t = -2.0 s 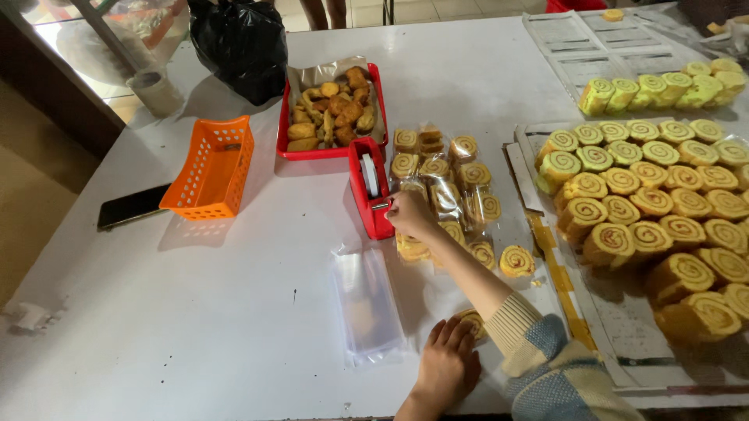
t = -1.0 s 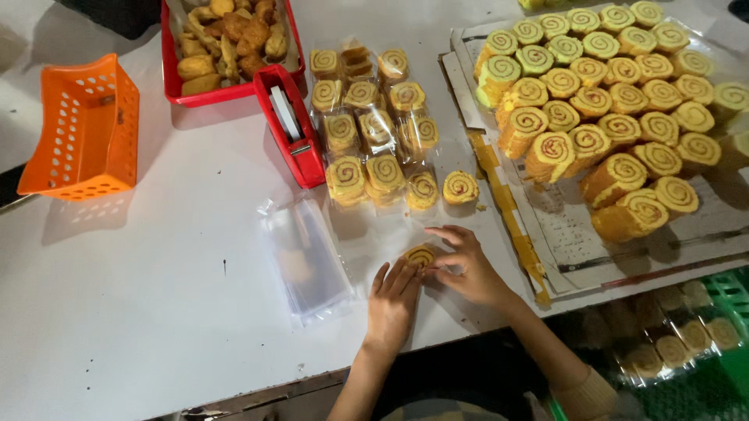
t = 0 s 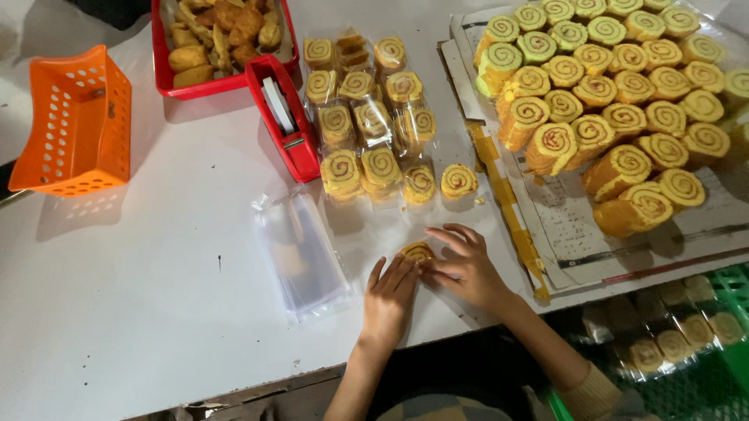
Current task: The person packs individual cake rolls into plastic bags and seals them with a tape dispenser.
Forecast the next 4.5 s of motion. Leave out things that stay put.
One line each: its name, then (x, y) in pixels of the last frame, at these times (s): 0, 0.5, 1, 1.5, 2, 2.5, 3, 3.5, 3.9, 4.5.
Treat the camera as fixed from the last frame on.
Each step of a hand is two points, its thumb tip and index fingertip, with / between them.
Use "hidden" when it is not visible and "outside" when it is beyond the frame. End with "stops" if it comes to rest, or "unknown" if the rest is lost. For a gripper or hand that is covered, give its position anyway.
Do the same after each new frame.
yellow cake roll slice in clear plastic: (417, 255) (417, 256) (421, 183) stops
yellow cake roll slice: (458, 180) (458, 180) (458, 180) (458, 180) (458, 180) (458, 180) (458, 180) (456, 182) (461, 179) (439, 228)
clear plastic bag: hidden hidden hidden (309, 248) (308, 249) (348, 252) (428, 259) (421, 257) stops
left hand: (412, 276)/(419, 270) (411, 275)/(406, 254) (404, 277)/(411, 263) (295, 278)/(286, 262) (298, 285)/(291, 267) (297, 286)/(288, 265) (428, 314)/(427, 294) (423, 310)/(425, 290) stops
right hand: (427, 276)/(422, 267) (431, 264)/(425, 257) (421, 185)/(422, 183) (342, 247)/(346, 245) (323, 239)/(324, 240) (366, 229)/(363, 226) (448, 259)/(460, 255) (461, 198)/(447, 158) (464, 192)/(455, 159) (442, 247)/(425, 216)

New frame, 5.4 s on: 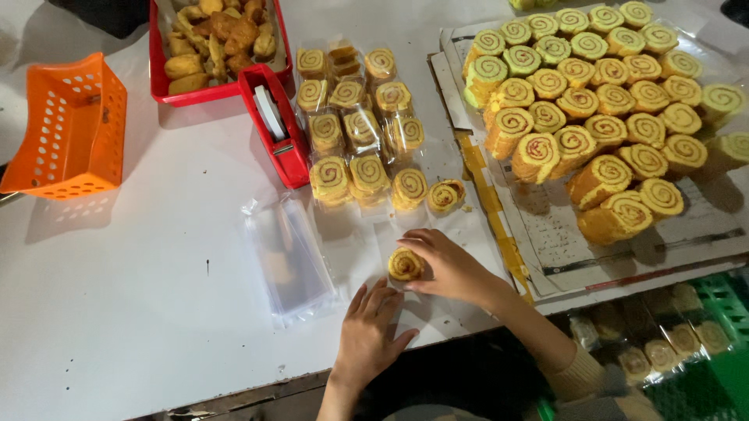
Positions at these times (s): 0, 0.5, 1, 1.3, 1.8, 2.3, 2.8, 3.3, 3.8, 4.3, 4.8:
yellow cake roll slice: (405, 264) (408, 263) (408, 263) (409, 265) (411, 263) (412, 262) (415, 264) (415, 265) (414, 271) (407, 257) (397, 249)
clear plastic bag: (404, 278) (412, 280) (410, 256) (407, 254) (408, 251) (407, 250) (415, 262) (415, 263) (414, 271) (409, 257) (397, 251)
left hand: (416, 332)/(403, 296) (412, 305)/(402, 293) (393, 266)/(390, 266) (391, 263)/(388, 266) (392, 256)/(388, 246) (393, 243)/(387, 229) (411, 265)/(409, 271) (405, 276)/(408, 267) (415, 285)/(415, 281) (405, 269)/(409, 268) (403, 257)/(402, 266)
right hand: (408, 290)/(398, 243) (442, 296)/(436, 292) (432, 261)/(430, 253) (410, 294)/(406, 271) (405, 295)/(402, 266) (408, 294)/(402, 270) (411, 295)/(407, 273) (416, 294)/(408, 272) (452, 234)/(440, 229) (418, 69)/(417, 58) (400, 248)/(385, 238)

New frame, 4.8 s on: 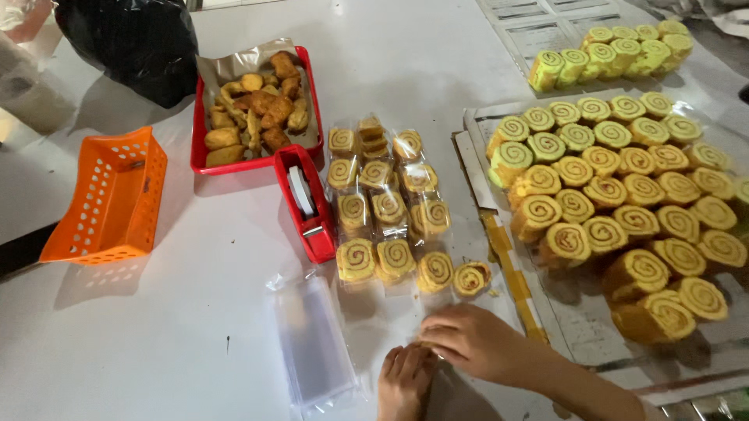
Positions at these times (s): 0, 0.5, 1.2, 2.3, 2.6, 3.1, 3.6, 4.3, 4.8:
yellow cake roll slice: (426, 349) (436, 349) (430, 341) (421, 338) (421, 337) (423, 338) (423, 338) stops
clear plastic bag: (426, 349) (435, 347) (430, 339) (425, 334) stops
left hand: (431, 354)/(430, 361) (432, 367)/(435, 374) (426, 368)/(429, 357) (415, 363)/(418, 355) (417, 366)/(421, 357) (415, 365)/(419, 358) (421, 368)/(426, 361) stops
right hand: (430, 349)/(414, 338) (451, 371)/(456, 371) (411, 317)/(405, 304) (312, 246)/(322, 251) (316, 239)/(328, 252) (318, 240)/(326, 252) (438, 360)/(432, 355) (434, 353)/(428, 346) (431, 344)/(432, 321)

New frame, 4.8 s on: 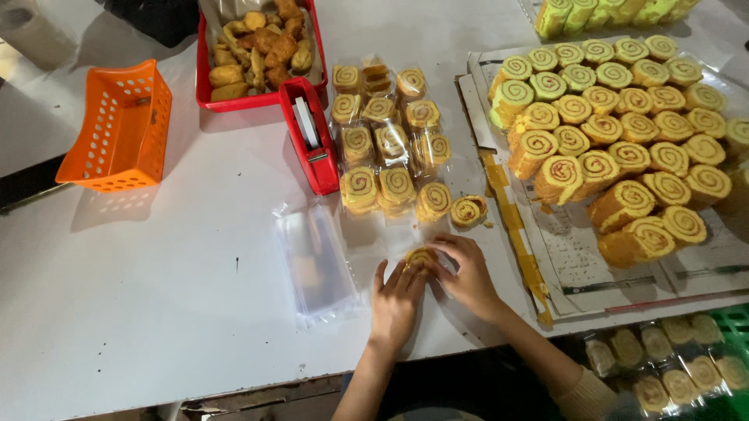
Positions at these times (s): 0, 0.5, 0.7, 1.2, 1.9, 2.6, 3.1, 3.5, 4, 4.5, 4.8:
yellow cake roll slice: (421, 260) (424, 270) (429, 272) (441, 192) (433, 196) stops
yellow cake roll slice: (468, 210) (468, 210) (468, 210) (468, 210) (468, 210) (469, 211) (464, 212) (461, 209) (482, 206) (429, 280) (431, 281)
clear plastic bag: (421, 260) (424, 270) (429, 272) (441, 192) (433, 196) stops
clear plastic bag: hidden hidden hidden hidden (318, 266) (423, 275) (431, 280) stops
left hand: (416, 279)/(423, 275) (422, 284)/(416, 275) (423, 289)/(428, 273) (357, 273)/(342, 254) (269, 282)/(265, 266) (403, 289)/(395, 275) (413, 302)/(410, 285) (414, 307)/(415, 292) (412, 315)/(414, 300) (427, 334)/(420, 317) (422, 328)/(420, 317)
right hand: (425, 265)/(427, 243) (428, 273)/(428, 260) (426, 282)/(426, 262) (442, 195)/(459, 176) (355, 271)/(352, 266) (459, 226)/(480, 203) (454, 225)/(474, 204) (455, 225)/(468, 193) (473, 220)/(480, 195) (430, 299)/(422, 262) (431, 301)/(442, 252)

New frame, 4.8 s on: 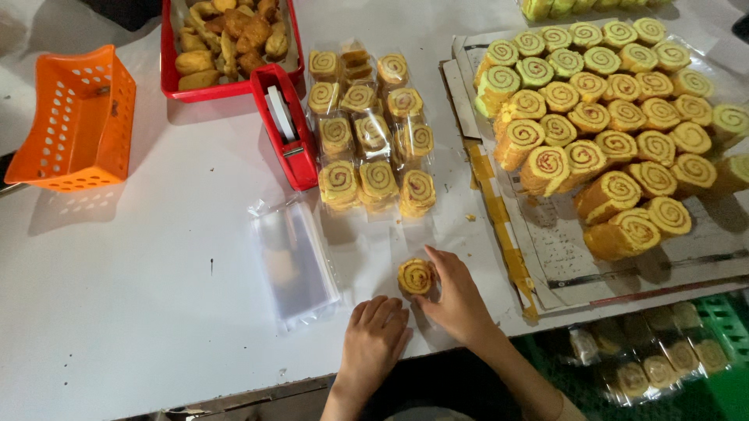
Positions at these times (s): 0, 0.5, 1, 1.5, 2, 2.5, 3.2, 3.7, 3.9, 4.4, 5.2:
clear plastic bag: (418, 281) (421, 288) (419, 277) (421, 276) (419, 270) (416, 267) (425, 277) (426, 279) (425, 279) (412, 272) (402, 274)
left hand: (406, 325)/(404, 315) (413, 317)/(409, 317) (405, 300)/(399, 287) (404, 294)/(400, 290) (405, 282)/(401, 290) (397, 253)/(393, 228) (420, 295)/(422, 285) (428, 295)/(427, 290) (426, 302)/(430, 297) (418, 298)/(418, 287) (405, 289)/(410, 289)
right hand: (416, 297)/(427, 246) (433, 324)/(432, 293) (445, 284)/(442, 277) (443, 278)/(441, 271) (426, 300)/(421, 279) (421, 302)/(414, 281) (432, 304)/(421, 281) (434, 298)/(441, 286) (435, 296)/(438, 292) (427, 289)/(420, 283) (426, 285)/(425, 290)

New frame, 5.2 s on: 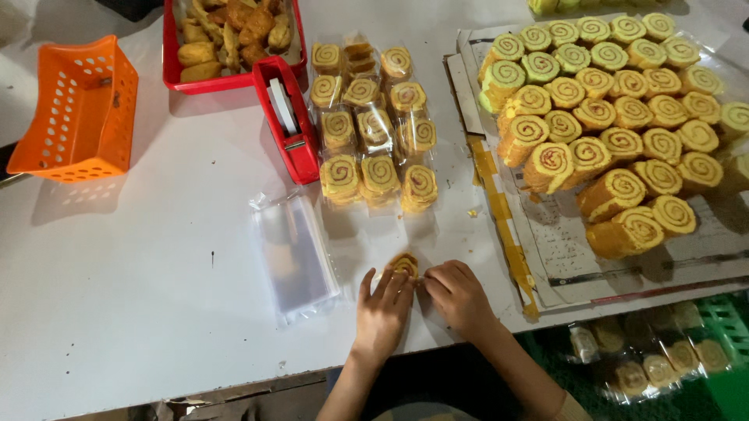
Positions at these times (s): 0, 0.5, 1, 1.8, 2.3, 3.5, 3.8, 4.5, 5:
left hand: (405, 284)/(410, 283) (394, 286)/(403, 280) (396, 290)/(398, 281) stops
right hand: (427, 279)/(425, 284) (384, 205)/(375, 190) (291, 133)/(299, 138) (312, 154)/(310, 147) (300, 149)/(314, 159) (359, 233)/(363, 235) (414, 285)/(408, 281) (405, 277)/(399, 272) (408, 286)/(400, 274)

